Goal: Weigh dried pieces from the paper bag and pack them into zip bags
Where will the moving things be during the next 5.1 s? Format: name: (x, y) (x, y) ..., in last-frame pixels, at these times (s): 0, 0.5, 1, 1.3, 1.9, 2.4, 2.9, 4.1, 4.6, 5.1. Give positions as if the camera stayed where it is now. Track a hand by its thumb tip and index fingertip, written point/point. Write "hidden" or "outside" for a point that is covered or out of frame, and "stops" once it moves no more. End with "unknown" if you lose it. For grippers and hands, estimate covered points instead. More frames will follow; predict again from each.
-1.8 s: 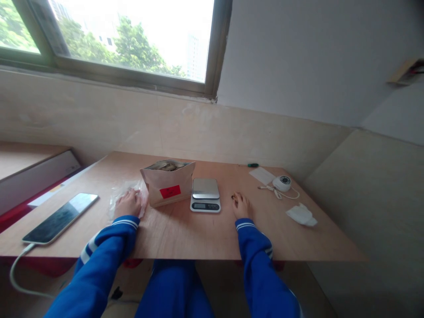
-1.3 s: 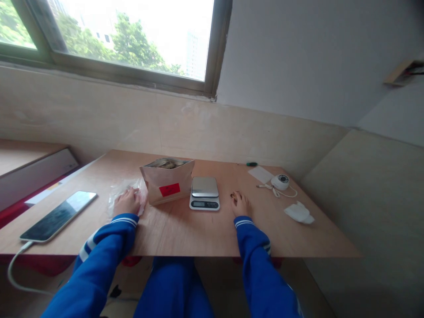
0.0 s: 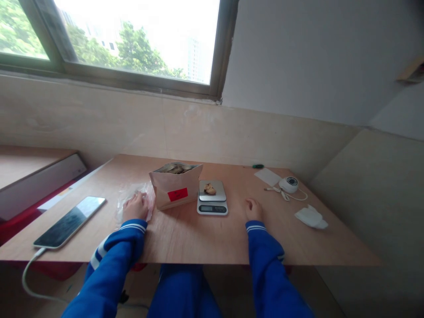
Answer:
round whitish dried slice: hidden hidden hidden hidden hidden hidden (206, 165) hidden hidden (217, 186)
left hand: (146, 199)/(146, 195) (146, 199)/(146, 195) (145, 199)/(146, 195) (145, 199)/(146, 195) (145, 199)/(145, 196) (162, 205)/(160, 190) stops
right hand: (251, 205)/(246, 201) (246, 208)/(242, 203) (175, 173)/(167, 176) (175, 167)/(170, 170) (182, 189)/(182, 186) (185, 188)/(181, 185) (208, 170)/(210, 159) (190, 186)/(178, 186) (185, 189)/(182, 191) (180, 202)/(178, 199)

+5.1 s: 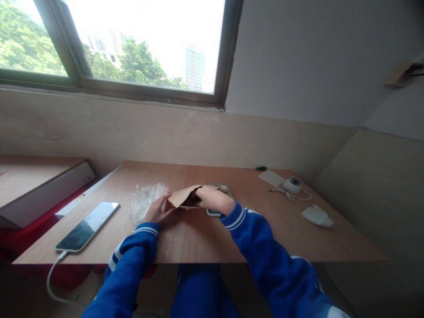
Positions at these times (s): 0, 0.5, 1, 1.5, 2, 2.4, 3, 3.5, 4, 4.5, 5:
brown paper bag with red label: (185, 197) (185, 197) (191, 192) (189, 188) (184, 179) (187, 168) stops
clear zip bag: hidden hidden hidden hidden hidden hidden hidden (154, 200) (200, 191) (196, 200) (206, 206)
left hand: (174, 207)/(172, 196) (174, 207)/(172, 196) (175, 205)/(171, 196) (174, 205)/(170, 197) (174, 197)/(170, 194) (179, 185)/(172, 185) (176, 186)/(166, 183) (161, 203)/(158, 205) (202, 215)/(206, 212) (201, 222)/(200, 209) (197, 211)/(201, 210)
right hand: (193, 203)/(191, 200) (189, 205)/(191, 202) (228, 194)/(230, 191) (234, 200)/(232, 196) (259, 215)/(254, 213) (258, 216)/(253, 215) (258, 216)/(253, 215) (258, 216)/(253, 215) (223, 207)/(219, 202) (207, 216)/(203, 217) (221, 207)/(213, 211)

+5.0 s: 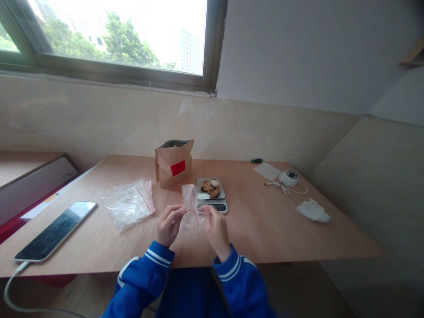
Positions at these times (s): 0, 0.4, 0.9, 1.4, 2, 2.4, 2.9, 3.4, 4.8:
tan dried slice with dark edge: (207, 187) (207, 187) (207, 187) (207, 187) (207, 187) (206, 186) (203, 175) (187, 199) hidden
round whitish dried slice: (215, 183) (215, 183) (215, 183) (215, 183) hidden hidden hidden (215, 183) (190, 199)
long brown dried slice: (215, 193) (215, 193) (216, 193) (215, 192) (192, 215) (192, 216) (191, 216) hidden hidden
left hand: (180, 212)/(184, 211) (184, 203)/(182, 202) (180, 203)/(180, 203) (181, 203)/(180, 203) (183, 203)/(183, 203) (180, 204)/(180, 203) (180, 204)/(180, 202) (178, 203)/(178, 203) (181, 207)/(179, 204)
right hand: (207, 207)/(199, 211) (220, 194)/(215, 187) (216, 196)/(215, 195) (214, 194)/(216, 191) (208, 180)/(203, 180) (208, 190)/(204, 188) (209, 180)/(207, 176) (211, 181)/(209, 174) (196, 204)/(197, 188)

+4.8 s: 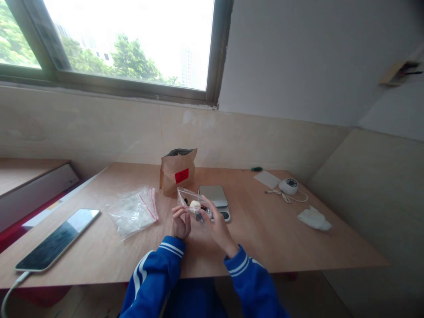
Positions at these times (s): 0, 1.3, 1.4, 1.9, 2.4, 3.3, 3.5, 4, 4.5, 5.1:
clear zip bag: (195, 208) (208, 225) (208, 225) (206, 225) (207, 226) (208, 227) stops
round whitish dried slice: (195, 206) (205, 231) (205, 232) (202, 231) (205, 232) (208, 234) (209, 232) (206, 235) stops
left hand: (186, 214)/(184, 211) (190, 212)/(190, 214) (190, 213)/(190, 213) (189, 210)/(186, 211) (190, 213)/(187, 215) (192, 213)/(190, 214) (192, 212)/(190, 213) (194, 216)/(193, 215) stops
right hand: (202, 211)/(202, 196) (231, 217)/(223, 217) (231, 217)/(224, 217) (229, 218)/(223, 215) (231, 218)/(226, 217) (231, 217)/(227, 216) (231, 217)/(227, 216) (226, 217)/(222, 215) stops

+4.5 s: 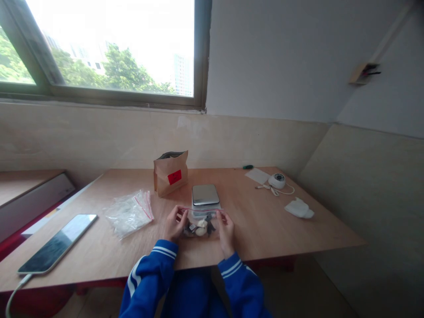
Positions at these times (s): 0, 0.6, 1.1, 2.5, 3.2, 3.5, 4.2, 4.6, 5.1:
left hand: (187, 211)/(186, 211) (187, 212)/(187, 211) (189, 213)/(189, 213) (188, 214)/(187, 215) (191, 216)/(189, 216) (190, 216)/(189, 218) (193, 219)/(193, 216) (193, 218)/(194, 217) (190, 217)/(191, 215)
right hand: (218, 212)/(215, 212) (217, 213)/(214, 213) (218, 213)/(216, 213) (214, 214)/(213, 213) (212, 215)/(211, 213) (210, 216)/(209, 215) (207, 217)/(206, 216) (208, 217)/(207, 219) (204, 214)/(200, 206)

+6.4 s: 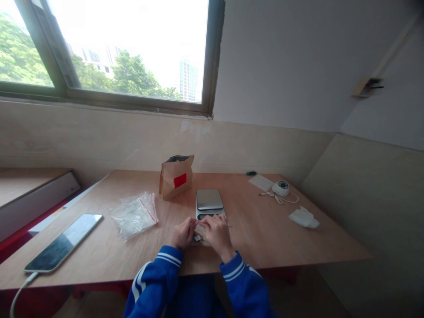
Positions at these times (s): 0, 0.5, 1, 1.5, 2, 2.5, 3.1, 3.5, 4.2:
brown paper bag with red label: (177, 177) (177, 177) (177, 177) (177, 177) (177, 177) (177, 176) (190, 193) (185, 194) (178, 196)
clear zip bag: (201, 232) (209, 238) (244, 224) (243, 214) (242, 206) stops
round whitish dried slice: hidden (211, 247) (247, 231) (245, 219) (243, 209) (243, 207) stops
left hand: (194, 224)/(197, 224) (195, 223)/(197, 228) (191, 219)/(193, 229) (191, 219)/(192, 230) (185, 210)/(183, 206) (171, 193)/(165, 184) (167, 199)/(169, 195) (170, 204)/(174, 194) (176, 204)/(165, 192)
right hand: (203, 221)/(201, 225) (220, 224)/(215, 228) (255, 215)/(252, 208) (239, 218)/(235, 214) (247, 214)/(243, 205) (243, 213)/(240, 203) (207, 208)/(198, 195) (202, 203)/(191, 194) (189, 184)/(183, 188)

